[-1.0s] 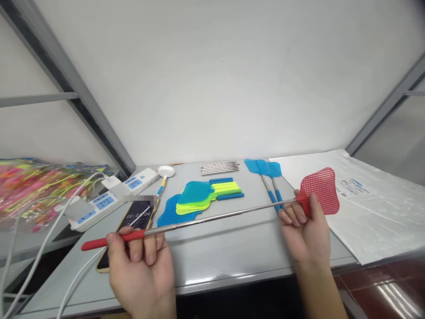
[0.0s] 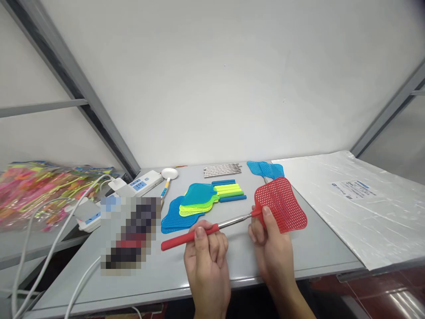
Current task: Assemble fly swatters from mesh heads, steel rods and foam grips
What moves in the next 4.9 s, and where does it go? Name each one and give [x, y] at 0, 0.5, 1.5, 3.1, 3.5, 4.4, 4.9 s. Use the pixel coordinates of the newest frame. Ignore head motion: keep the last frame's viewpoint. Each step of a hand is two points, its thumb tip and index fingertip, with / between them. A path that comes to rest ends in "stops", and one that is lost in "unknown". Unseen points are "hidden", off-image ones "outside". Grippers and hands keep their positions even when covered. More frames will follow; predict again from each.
red fly swatter: [239, 219] [285, 210] [281, 180] hidden hidden [273, 178] [272, 184]
left hand: [199, 226]/[210, 224] [218, 226]/[220, 226] [221, 227]/[226, 232] [152, 195]/[148, 189] [227, 200]/[229, 202] [248, 219]/[252, 217] [274, 212]/[278, 196]
right hand: [266, 208]/[264, 222] [273, 212]/[267, 200] [288, 205]/[291, 195] unknown

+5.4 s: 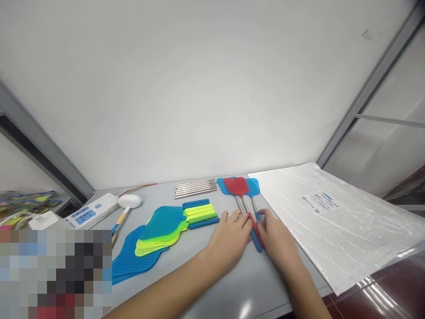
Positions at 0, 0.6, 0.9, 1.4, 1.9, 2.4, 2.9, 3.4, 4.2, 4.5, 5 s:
red fly swatter: [246, 207] [236, 193] stops
blue mesh swatter head: [163, 222] [163, 222] [163, 222] [163, 222] [165, 219] [168, 219] [158, 212] [167, 254] [210, 279] [207, 289] [206, 302]
telescopic steel rod: hidden hidden hidden hidden hidden hidden [189, 193] [202, 179] [254, 199] [249, 203] [247, 198]
left hand: [251, 234]/[252, 224] [241, 257]/[245, 231] [208, 271]/[211, 253] [179, 255]/[185, 246] [166, 235]/[170, 227] [175, 234]/[171, 239] [156, 213]/[163, 211] [148, 217]/[162, 201] [221, 252]/[214, 252] [223, 258]/[218, 258] [224, 275]/[218, 273]
right hand: [260, 219]/[259, 213] [251, 219]/[251, 214] [196, 219]/[195, 219] [186, 218]/[192, 219] [199, 199]/[199, 197] [198, 197]/[199, 196] [196, 199]/[198, 199] [207, 188]/[211, 184] [250, 193]/[241, 213] [240, 198]/[234, 218] [239, 191]/[236, 209]

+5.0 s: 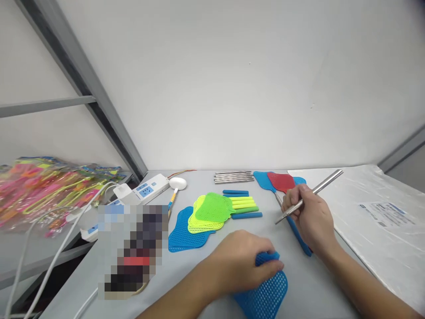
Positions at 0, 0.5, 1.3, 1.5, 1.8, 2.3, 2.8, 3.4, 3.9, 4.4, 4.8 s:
blue mesh swatter head: [264, 288] [250, 275] [247, 270] [247, 270] [247, 270] [247, 270] [247, 270] [247, 270] [247, 270] [247, 270] [249, 275]
telescopic steel rod: [310, 195] [302, 194] [315, 199] [294, 210] [288, 198] [285, 206] [268, 213] [268, 217] [263, 213] [245, 186] [241, 189]
blue foam grip: [246, 215] [246, 215] [258, 219] [257, 208] [252, 207] [256, 215] [259, 215] [257, 218] [251, 215] [231, 197] [226, 204]
left hand: [283, 268]/[273, 264] [265, 245]/[260, 240] [252, 221]/[254, 218] [251, 213]/[256, 207] [252, 215]/[254, 206] [259, 223]/[258, 215] [259, 223]/[256, 216] [259, 226]/[253, 225] [255, 223]/[248, 221] [236, 203]/[237, 204] [236, 203]/[239, 206]
right hand: [299, 186]/[294, 204] [291, 186]/[285, 204] [294, 194]/[288, 203] [285, 199]/[282, 202] [282, 195]/[284, 200] [275, 201]/[281, 207] [265, 216]/[262, 208] [267, 221]/[273, 221] [262, 217]/[263, 214] [262, 225]/[263, 212] [253, 292]/[243, 243]

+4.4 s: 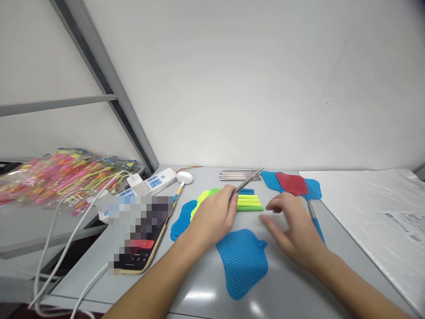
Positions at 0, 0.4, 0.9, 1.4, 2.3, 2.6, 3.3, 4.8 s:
blue mesh swatter head: [242, 261] [246, 271] [310, 174] [310, 175] [303, 177] [302, 176] [301, 178] [292, 169]
telescopic steel rod: [247, 181] [243, 184] [277, 216] [277, 217] [274, 216] [270, 215] [272, 211] [267, 204]
blue foam grip: [234, 193] [229, 200] hidden hidden [249, 254] [242, 252] [244, 251] [239, 249]
left hand: [237, 198]/[238, 199] [237, 198]/[240, 200] [269, 226]/[265, 244] [270, 229]/[272, 247] [267, 222]/[273, 242] [262, 220]/[270, 238] [265, 218]/[270, 237] [264, 212]/[266, 229]
right hand: [262, 221]/[264, 208] [249, 289]/[243, 240] [319, 175]/[328, 192] [315, 180]/[313, 187] [309, 181]/[308, 191] [306, 181]/[304, 189] [306, 181]/[302, 190] [264, 199]/[263, 204]

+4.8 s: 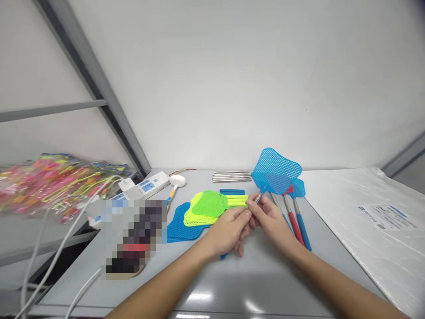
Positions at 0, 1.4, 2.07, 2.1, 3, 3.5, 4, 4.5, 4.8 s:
blue mesh swatter head: [275, 171] [286, 171] [285, 168] [286, 168] [286, 173] [274, 194] [296, 216] hidden hidden
telescopic steel rod: [254, 203] [256, 209] [256, 206] [256, 206] [261, 220] [231, 247] [253, 295] outside outside
blue foam grip: [229, 245] [237, 237] [236, 234] [237, 233] [255, 238] [214, 270] outside hidden hidden
smartphone with lit screen: [137, 238] [132, 241] [134, 227] [134, 227] [127, 237] stops
left hand: [251, 210]/[254, 226] [127, 257]/[123, 233] [138, 240]/[122, 225] [137, 241]/[122, 226] [256, 241]/[258, 238] [215, 275]/[217, 288] outside outside outside
right hand: [251, 199]/[251, 203] [255, 200]/[254, 204] [254, 199]/[255, 206] [254, 199]/[255, 206] [261, 205]/[258, 216] [247, 217]/[242, 219] [269, 250]/[261, 249] unknown

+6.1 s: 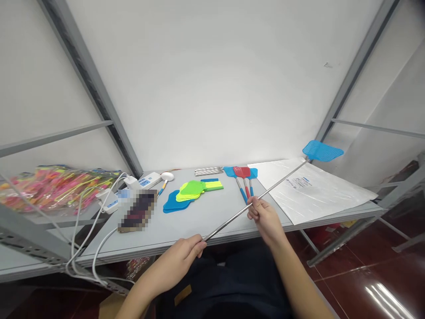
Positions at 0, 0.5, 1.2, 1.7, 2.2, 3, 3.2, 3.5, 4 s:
blue mesh swatter head: [322, 152] [356, 140] [393, 209] [378, 194] [355, 193] [309, 202] [300, 204] [303, 206] [291, 225]
telescopic steel rod: [256, 200] [264, 196] [271, 203] [266, 210] [264, 210] [245, 213] [228, 214] [227, 216] [241, 226]
blue foam grip: hidden hidden [172, 197] [156, 223] [165, 226] [180, 222] [165, 222] [163, 223] [213, 225]
left hand: [206, 243]/[203, 259] [202, 237]/[200, 246] [161, 189]/[165, 196] [134, 219]/[147, 219] [152, 223]/[164, 224] [170, 218]/[180, 220] [156, 216]/[164, 219] [153, 217]/[163, 221] [206, 220]/[216, 221]
right hand: [253, 196]/[248, 203] [283, 179]/[276, 185] [289, 199]/[280, 201] [297, 201]/[287, 204] [284, 202]/[278, 207] [277, 203]/[269, 207] [284, 201]/[274, 204] [281, 204]/[272, 203] [256, 219]/[246, 216]

